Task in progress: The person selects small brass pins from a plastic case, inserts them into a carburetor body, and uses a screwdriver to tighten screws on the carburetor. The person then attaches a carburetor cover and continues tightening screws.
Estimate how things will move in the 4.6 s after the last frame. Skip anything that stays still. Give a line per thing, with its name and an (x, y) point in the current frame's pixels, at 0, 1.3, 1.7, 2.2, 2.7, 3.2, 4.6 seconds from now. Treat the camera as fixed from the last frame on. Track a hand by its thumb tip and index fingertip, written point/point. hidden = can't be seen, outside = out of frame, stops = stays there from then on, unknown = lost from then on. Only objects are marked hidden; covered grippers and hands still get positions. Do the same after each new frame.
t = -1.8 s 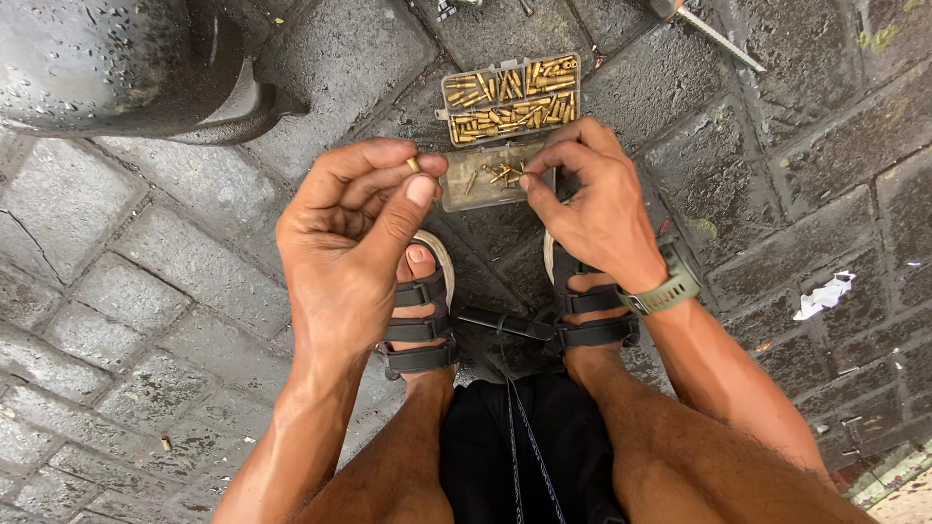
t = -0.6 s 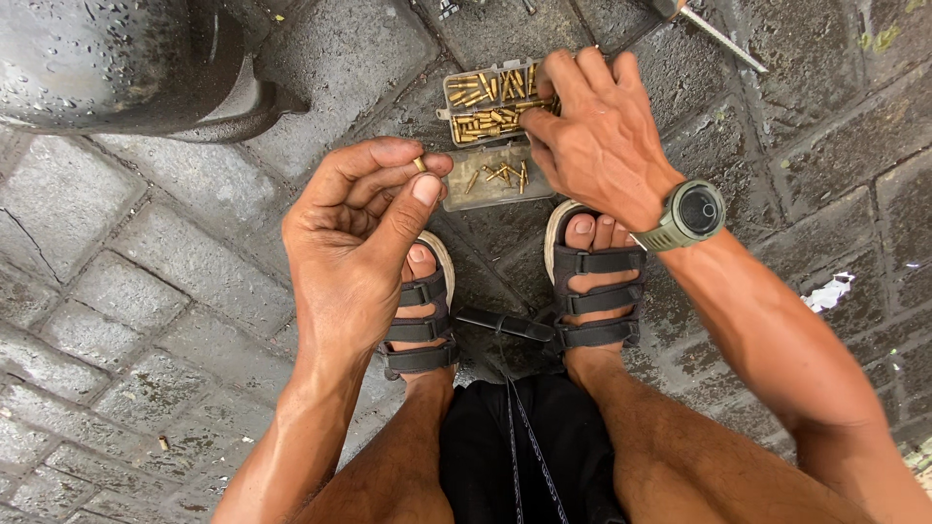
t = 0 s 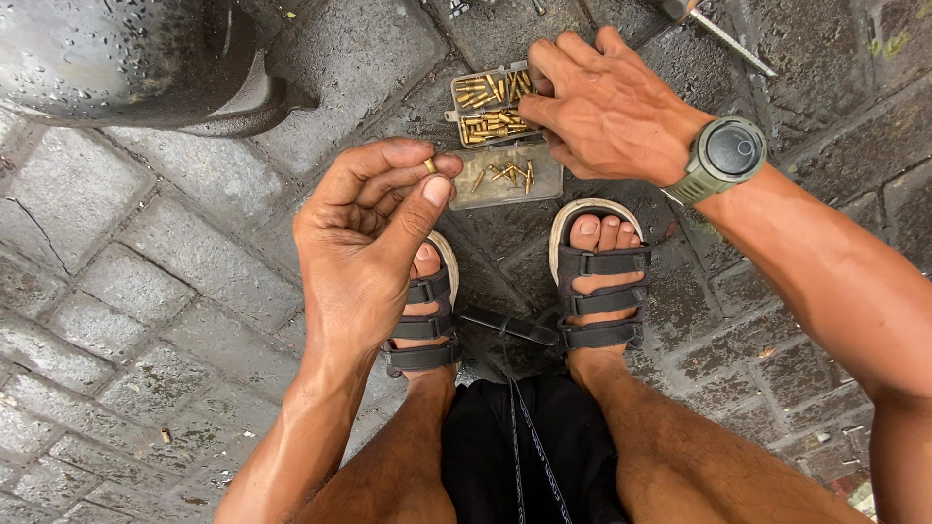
small brass pin: (430, 164) (431, 167) (432, 166) (440, 165) (477, 188) (484, 196) (447, 161)
small brass pin: hidden hidden hidden (558, 130) (561, 191) (567, 202) (536, 174)
clear plastic case of brass pins: (502, 106) (513, 102) (513, 104) (521, 102) stops
left hand: (445, 194)/(424, 166) (444, 194)/(428, 168) (445, 195)/(428, 165) (453, 193)/(437, 166) (486, 220)/(474, 192) (494, 228)/(477, 197) (459, 189)/(443, 161)
right hand: (558, 146)/(552, 119) (556, 141)/(553, 133) (576, 117)/(553, 130) (579, 128)/(579, 122) (591, 189)/(594, 178) (594, 193)/(600, 188) (593, 136)/(585, 118)

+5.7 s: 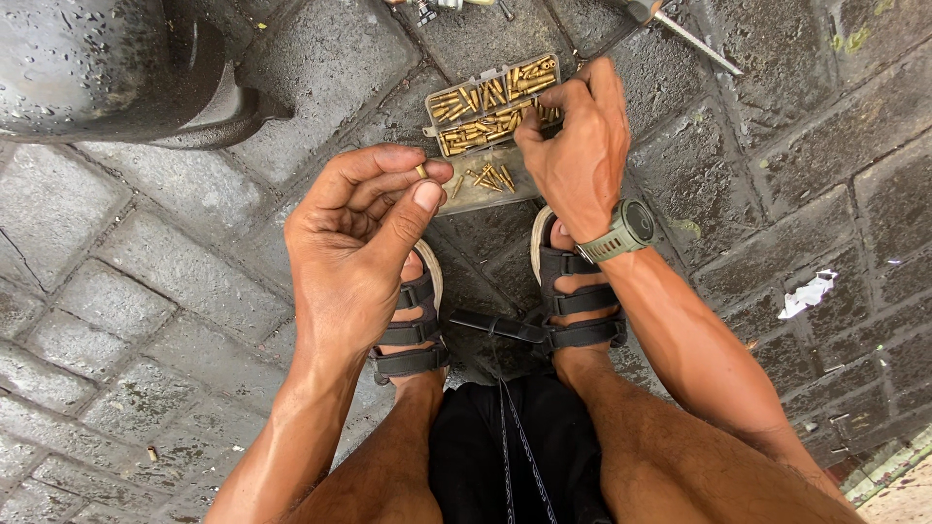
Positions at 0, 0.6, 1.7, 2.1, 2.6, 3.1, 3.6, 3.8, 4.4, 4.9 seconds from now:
small brass pin: hidden hidden hidden hidden hidden hidden hidden hidden (535, 98) (565, 158)
right hand: (541, 120)/(555, 114) (543, 148)/(552, 137) (582, 133)/(580, 102) (548, 166)/(565, 118) (531, 178)/(560, 116) (513, 196)/(538, 129) (547, 124)/(556, 113) (549, 114)/(556, 120) (545, 109)/(545, 106) (587, 160)/(587, 156)

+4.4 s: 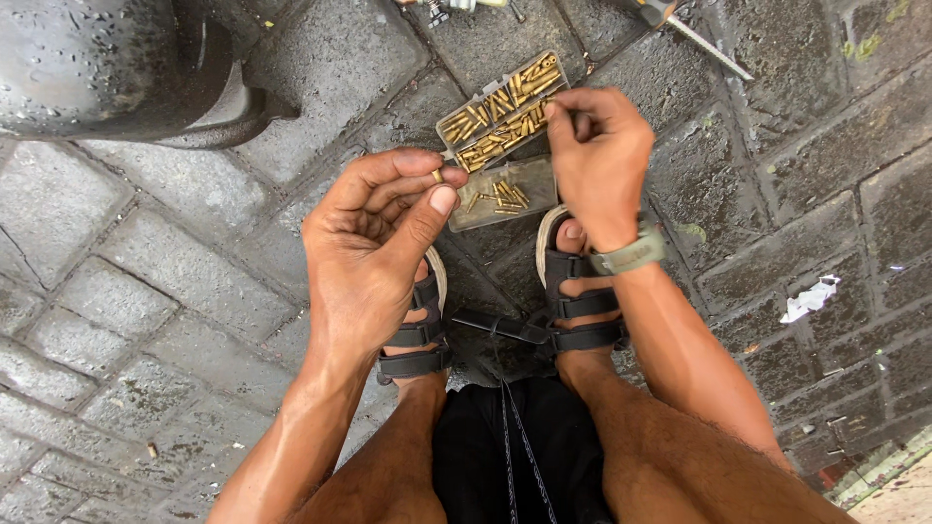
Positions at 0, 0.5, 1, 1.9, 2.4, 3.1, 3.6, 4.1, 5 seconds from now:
small brass pin: (545, 102) (578, 167) (581, 182) (543, 183) (536, 203) (536, 203) (536, 203) hidden hidden
right hand: (555, 113)/(555, 110) (601, 169)/(600, 164) (605, 179)/(601, 179) (557, 186)/(555, 189) (570, 156)/(577, 150) (534, 148)/(563, 136) (533, 153)/(532, 126) (521, 156)/(515, 132) (526, 143)/(530, 136)

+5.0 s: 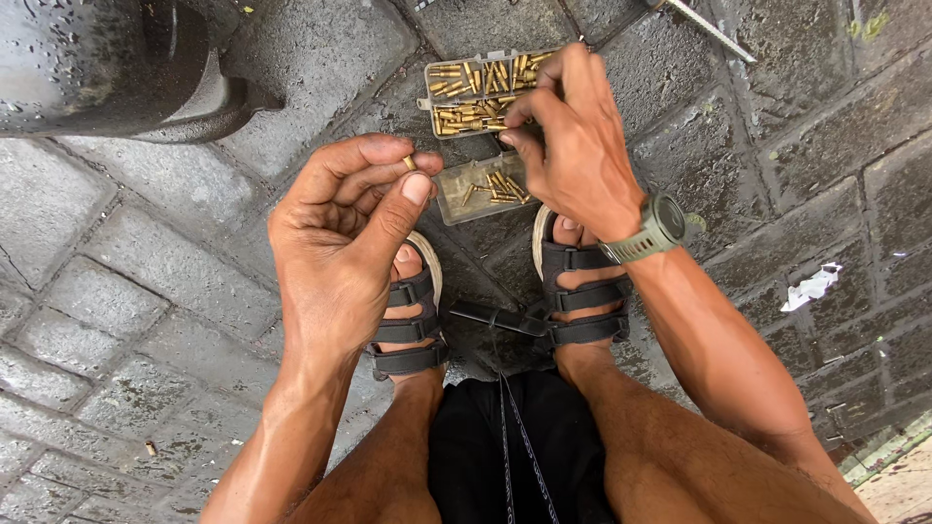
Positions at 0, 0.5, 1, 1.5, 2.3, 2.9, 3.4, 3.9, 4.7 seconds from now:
small brass pin: (409, 163) (416, 163) (419, 166) (421, 167) (493, 237) (493, 237) (500, 228) (478, 202) (512, 262)
small brass pin: (497, 124) (532, 171) (539, 198) (538, 200) (545, 228) (545, 235) (534, 222) (564, 178) (541, 254)
left hand: (424, 193)/(405, 163) (429, 192)/(411, 165) (432, 198)/(413, 168) (435, 196)/(417, 169) (502, 268)/(486, 233) (502, 267)/(490, 230) (505, 268)/(490, 219) (490, 243)/(471, 190) (514, 299)/(503, 238)
right hand: (519, 132)/(522, 124) (536, 175)/(557, 171) (542, 195)/(566, 193) (552, 197)/(569, 196) (538, 225)/(571, 225) (537, 226)/(576, 227) (529, 249)/(572, 246) (555, 203)/(577, 154) (544, 295)/(542, 230)

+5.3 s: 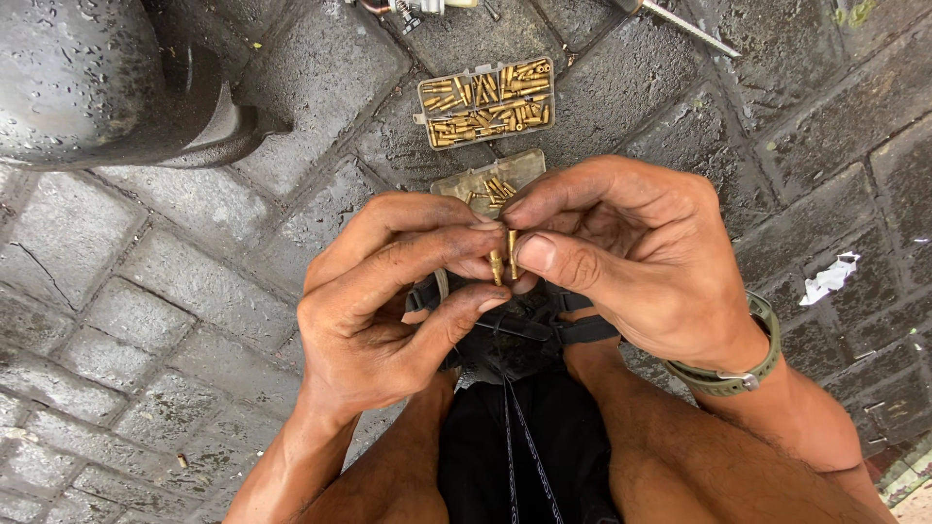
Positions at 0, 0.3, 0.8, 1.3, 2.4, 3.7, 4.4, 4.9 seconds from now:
small brass pin: (497, 266) (503, 267) (500, 262) (499, 256) (498, 254) (480, 239) hidden hidden
small brass pin: (513, 255) (514, 254) (511, 253) (509, 249) (509, 249) (512, 225) (491, 181) (557, 113)
left hand: (499, 293)/(491, 244) (501, 291)/(493, 240) (502, 287)/(496, 240) (500, 278)/(493, 230) (498, 274)/(493, 231) (486, 259)/(473, 226) (491, 199)/(470, 152) (469, 33)/outside
right hand: (532, 258)/(522, 224) (532, 258)/(522, 224) (527, 261)/(532, 229) (529, 253)/(531, 230) (524, 259)/(529, 227) (516, 241)/(526, 194) (512, 185)/(497, 164) (577, 119)/(575, 105)

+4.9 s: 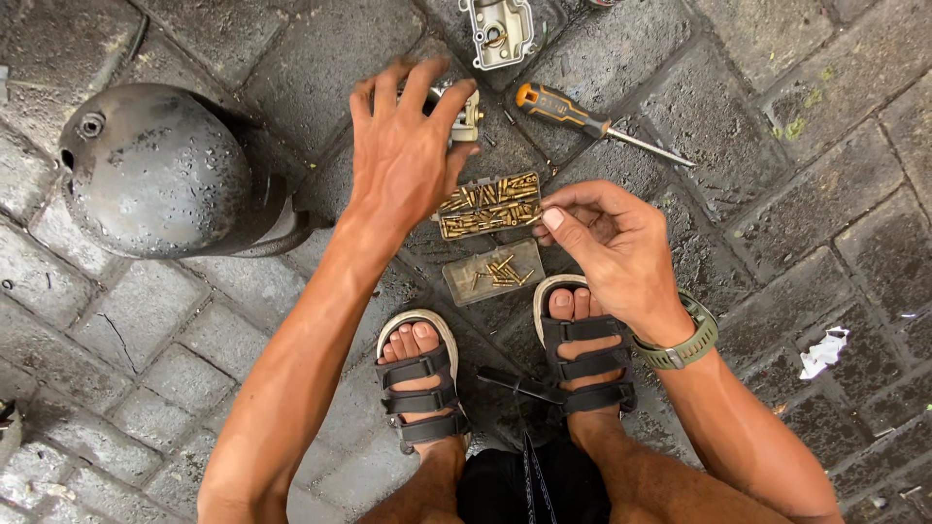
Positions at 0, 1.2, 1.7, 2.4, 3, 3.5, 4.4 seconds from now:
small brass pin: (534, 218) (511, 247) hidden hidden hidden hidden hidden
metal carburetor body: (449, 112) (480, 235) (484, 232) (450, 214) (478, 242) stops
orange and black screwdriver: (597, 127) (597, 127) (597, 127) (598, 119) (743, 174) (727, 184) (727, 161)
left hand: (470, 157)/(468, 88) (448, 284)/(444, 241) (455, 275)/(451, 239) (436, 248)/(418, 223) (449, 273)/(445, 244) stops
right hand: (549, 223)/(548, 212) (533, 274)/(518, 253) (553, 262)/(537, 228) (633, 149)/(633, 148) (635, 230)/(626, 202) (630, 244)/(600, 214) (626, 215)/(609, 196)

